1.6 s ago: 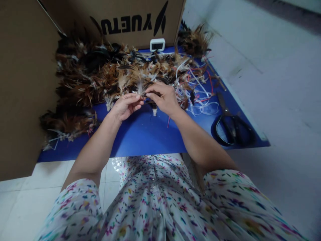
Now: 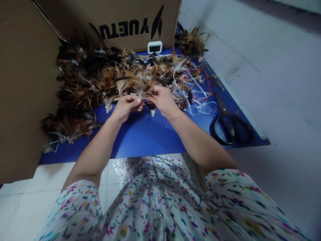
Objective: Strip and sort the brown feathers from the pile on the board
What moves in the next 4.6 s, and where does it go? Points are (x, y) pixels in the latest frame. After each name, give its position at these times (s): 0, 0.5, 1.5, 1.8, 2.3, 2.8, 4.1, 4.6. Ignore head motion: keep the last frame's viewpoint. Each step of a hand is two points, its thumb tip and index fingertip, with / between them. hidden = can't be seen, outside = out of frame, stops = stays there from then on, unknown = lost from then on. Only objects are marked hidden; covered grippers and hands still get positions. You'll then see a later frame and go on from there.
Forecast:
small bunch of brown feathers: (139, 86) (139, 87) (137, 86) (132, 83) (133, 84) (136, 86) stops
left hand: (145, 100)/(140, 102) (145, 99)/(139, 103) (140, 96)/(137, 99) (136, 93)/(133, 96) (136, 93)/(133, 96) (139, 96)/(136, 98) (141, 96)/(139, 98) (140, 96)/(139, 98)
right hand: (138, 93)/(148, 96) (139, 92)/(147, 97) (147, 96)/(146, 95) (153, 103)/(150, 103) (153, 95)/(150, 97) (146, 99)/(148, 98) (139, 97)/(141, 97) (145, 87)/(148, 88)

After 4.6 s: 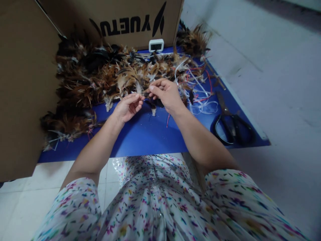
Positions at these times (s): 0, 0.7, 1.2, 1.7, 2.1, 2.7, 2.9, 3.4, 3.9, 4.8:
right hand: (147, 86)/(149, 87) (147, 90)/(149, 87) (147, 92)/(147, 91) (149, 91)/(147, 91) (146, 91)/(148, 85) (147, 91)/(147, 89) (147, 93)/(146, 91) (145, 91)/(148, 88) (148, 90)/(149, 91) (146, 94)/(148, 90)

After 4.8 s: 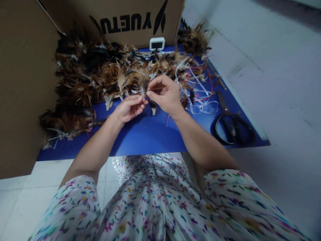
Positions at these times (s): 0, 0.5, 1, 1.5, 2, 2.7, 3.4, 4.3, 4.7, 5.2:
small bunch of brown feathers: (142, 84) (143, 84) (142, 84) (140, 84) (141, 83) (141, 86) (142, 86) (142, 82) (140, 79) (99, 62)
left hand: (145, 97)/(143, 100) (145, 97)/(143, 100) (146, 98)/(144, 101) (145, 98)/(144, 101) (145, 98)/(142, 101) (145, 100)/(142, 103) (143, 98)/(143, 102) (145, 95)/(141, 98) (143, 91)/(140, 96) (108, 72)/(110, 80)
right hand: (146, 92)/(148, 88) (146, 92)/(149, 88) (146, 95)/(146, 93) (144, 95)/(145, 94) (142, 95)/(147, 92) (140, 95)/(147, 95) (141, 94)/(148, 94) (142, 93)/(147, 85) (144, 89)/(150, 80) (144, 100)/(141, 100)

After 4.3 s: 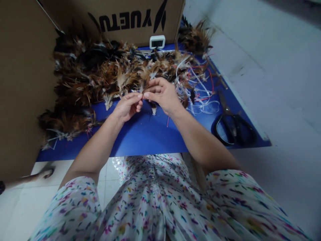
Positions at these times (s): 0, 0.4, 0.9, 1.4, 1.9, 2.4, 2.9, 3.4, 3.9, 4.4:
small bunch of brown feathers: (142, 82) (140, 78) (97, 62) (92, 65) (114, 69) (135, 80) (140, 85) (134, 77) (147, 81) (146, 83)
single brown feather with pale fluffy base: hidden hidden hidden (120, 94) (130, 89) (138, 90) (141, 97) (143, 103) stops
left hand: (145, 94)/(141, 98) (143, 91)/(140, 95) (107, 72)/(109, 79) (102, 74)/(106, 80) (118, 79)/(119, 86) (138, 89)/(137, 95) (142, 94)/(141, 98) (136, 86)/(135, 91) (149, 90)/(148, 98) (148, 93)/(149, 99)
right hand: (142, 93)/(147, 85) (145, 89)/(150, 79) (144, 100)/(141, 100) (127, 99)/(128, 103) (139, 97)/(142, 98) (142, 100)/(148, 105) (144, 107)/(148, 109) (150, 97)/(147, 94) (147, 91)/(149, 93) (149, 92)/(151, 94)

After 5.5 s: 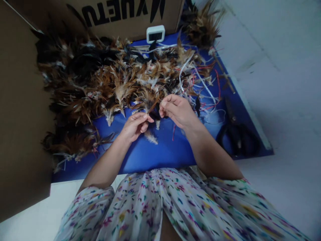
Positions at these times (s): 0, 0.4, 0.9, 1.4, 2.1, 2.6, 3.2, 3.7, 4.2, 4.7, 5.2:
small bunch of brown feathers: (147, 104) (147, 105) (148, 106) (149, 106) (150, 106) (149, 107) (150, 107) (150, 107) (150, 107) (150, 107) (136, 99)
left hand: (149, 115)/(149, 120) (150, 114)/(149, 117) (152, 115)/(150, 120) (152, 116)/(149, 121) (155, 117)/(151, 123) (154, 118)/(151, 122) (154, 118)/(151, 122) (154, 119)/(151, 122) (154, 118)/(151, 122) (153, 118)/(150, 122) (139, 107)/(138, 112)
right hand: (159, 103)/(163, 105) (153, 113)/(153, 111) (155, 113)/(153, 116) (157, 114)/(153, 118) (155, 116)/(153, 120) (153, 115)/(154, 118) (155, 114)/(154, 116) (154, 115)/(153, 114) (154, 115)/(154, 114) (154, 115)/(154, 113) (154, 125)/(155, 125)

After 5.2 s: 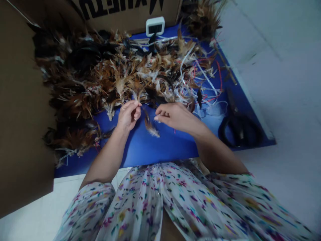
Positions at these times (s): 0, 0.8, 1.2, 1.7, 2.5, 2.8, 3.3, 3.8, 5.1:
small bunch of brown feathers: (137, 92) (140, 93) (146, 95) (154, 95) (155, 96) (154, 96) (151, 93) (153, 93) (157, 96)
single brown feather with pale fluffy base: (150, 127) (167, 99) (160, 93) hidden hidden hidden hidden hidden hidden
left hand: (141, 99)/(139, 105) (144, 106)/(145, 108) (149, 110)/(147, 118) (151, 112)/(148, 120) (150, 108)/(148, 117) (151, 110)/(147, 118) (149, 109)/(150, 112) (149, 110)/(150, 113) (153, 112)/(152, 113)
right hand: (156, 118)/(156, 118) (158, 111)/(166, 112) (150, 104)/(154, 105) (152, 106)/(157, 109) (150, 106)/(154, 109) (150, 107)/(154, 110) (149, 107)/(152, 107) (146, 108)/(151, 108) (151, 109)/(156, 113)

